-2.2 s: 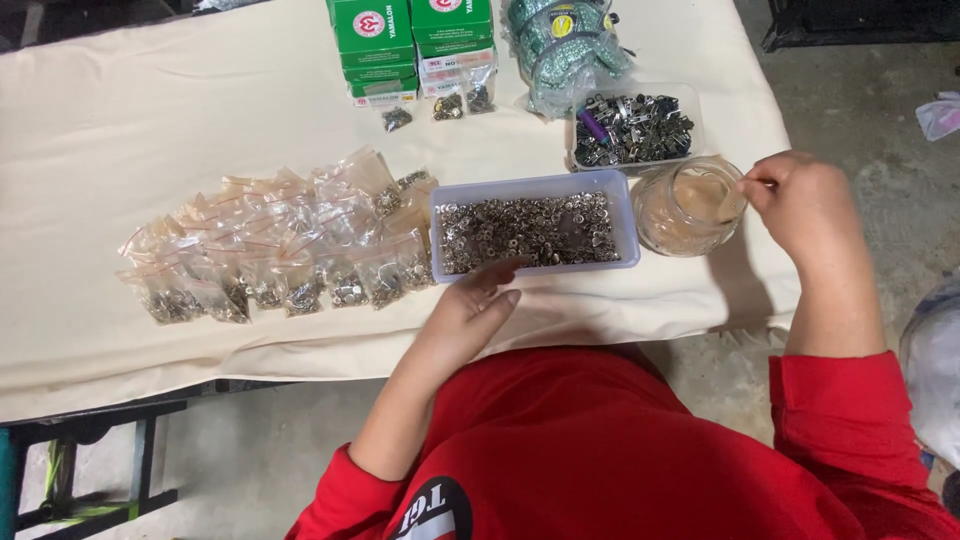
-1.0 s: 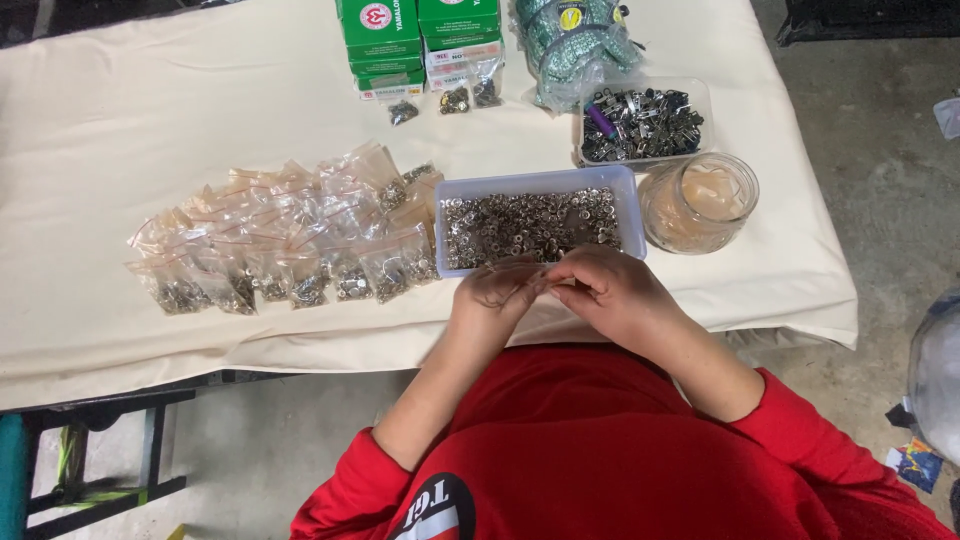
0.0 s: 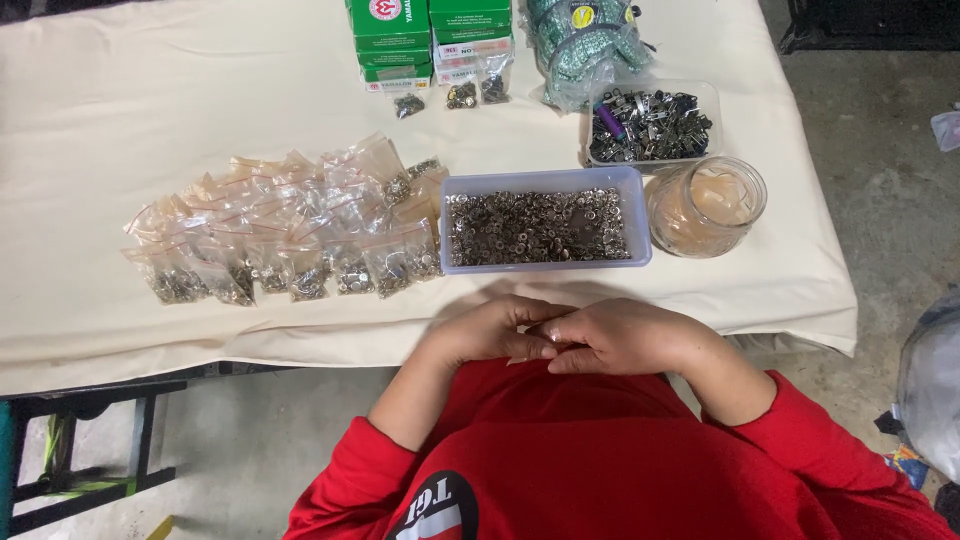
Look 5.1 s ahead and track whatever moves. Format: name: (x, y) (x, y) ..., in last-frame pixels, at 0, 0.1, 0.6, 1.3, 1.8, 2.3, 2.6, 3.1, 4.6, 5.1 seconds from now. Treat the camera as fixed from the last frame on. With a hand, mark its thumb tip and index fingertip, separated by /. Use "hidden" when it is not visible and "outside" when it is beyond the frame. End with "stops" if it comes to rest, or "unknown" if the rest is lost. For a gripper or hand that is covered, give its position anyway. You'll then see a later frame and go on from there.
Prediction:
small clear zip bag: (537, 339) (533, 339) (442, 239) (482, 210) (493, 217) stops
handful of silver metal fasteners: hidden hidden hidden hidden (542, 217) (556, 219) (546, 208) (531, 188) (533, 195) (527, 196)
left hand: (558, 362)/(578, 319) (551, 356)/(568, 315) (447, 248)/(439, 195) (495, 213)/(485, 179) (514, 221)/(504, 188) (516, 225)/(510, 193) stops
right hand: (545, 368)/(569, 357) (542, 362)/(574, 352) (477, 206)/(458, 201) (537, 249)/(538, 237) (543, 225)/(537, 214) (557, 200)/(547, 194) (551, 202)/(543, 189) (527, 199)/(512, 186) (531, 192)/(518, 183) (529, 201)/(518, 189)

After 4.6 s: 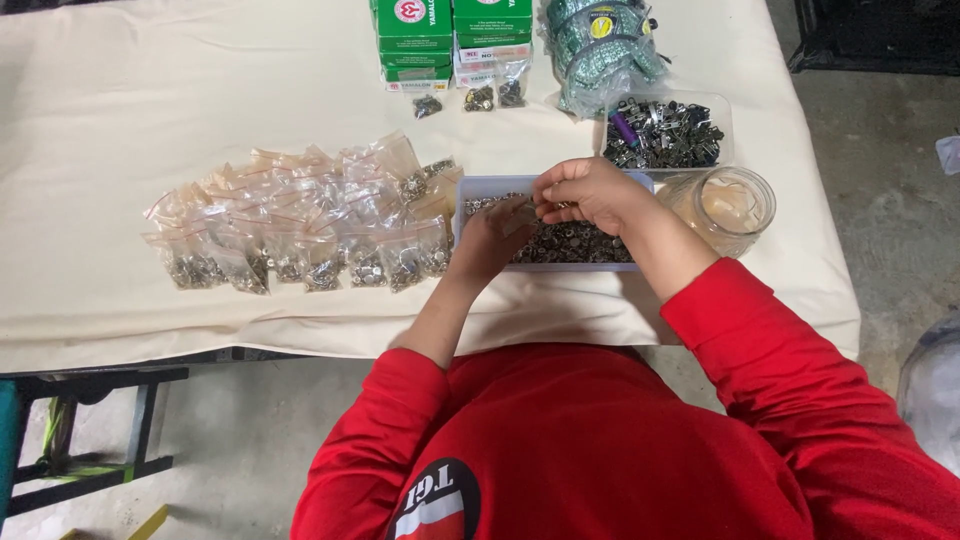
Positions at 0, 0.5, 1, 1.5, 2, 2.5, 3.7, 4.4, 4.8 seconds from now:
right hand: (547, 196)/(535, 187) (545, 205)/(534, 193) (554, 198)/(544, 187) (558, 198)/(544, 184) (545, 208)/(534, 193) (544, 199)/(533, 189) (567, 201)/(544, 181) (536, 208)/(521, 203) (562, 254)/(557, 230)

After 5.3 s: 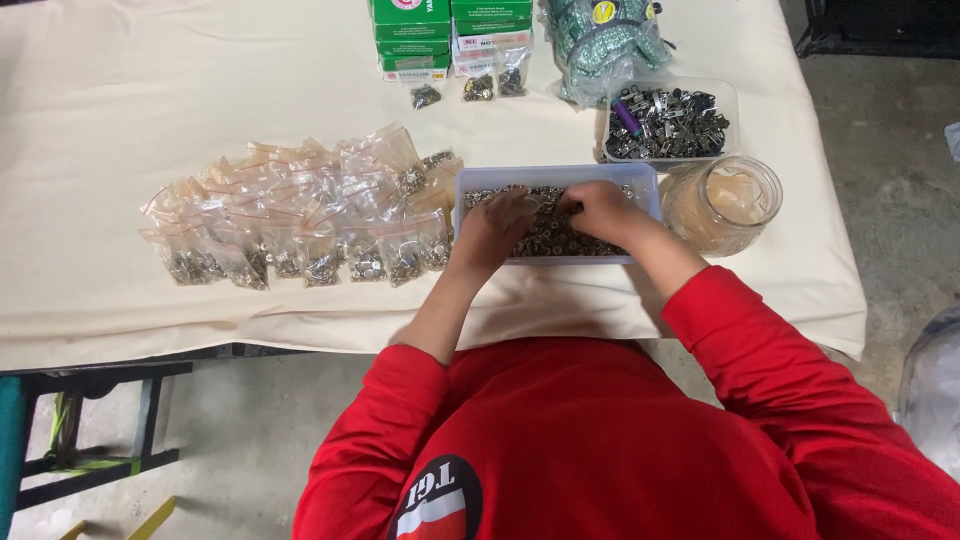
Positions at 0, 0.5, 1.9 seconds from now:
handful of silver metal fasteners: (571, 208) (575, 206) (547, 187)
left hand: (529, 220)/(527, 188) (529, 217)/(527, 188) (528, 217)/(535, 207)
right hand: (573, 217)/(559, 207) (574, 207)/(567, 191) (545, 192)/(540, 181)

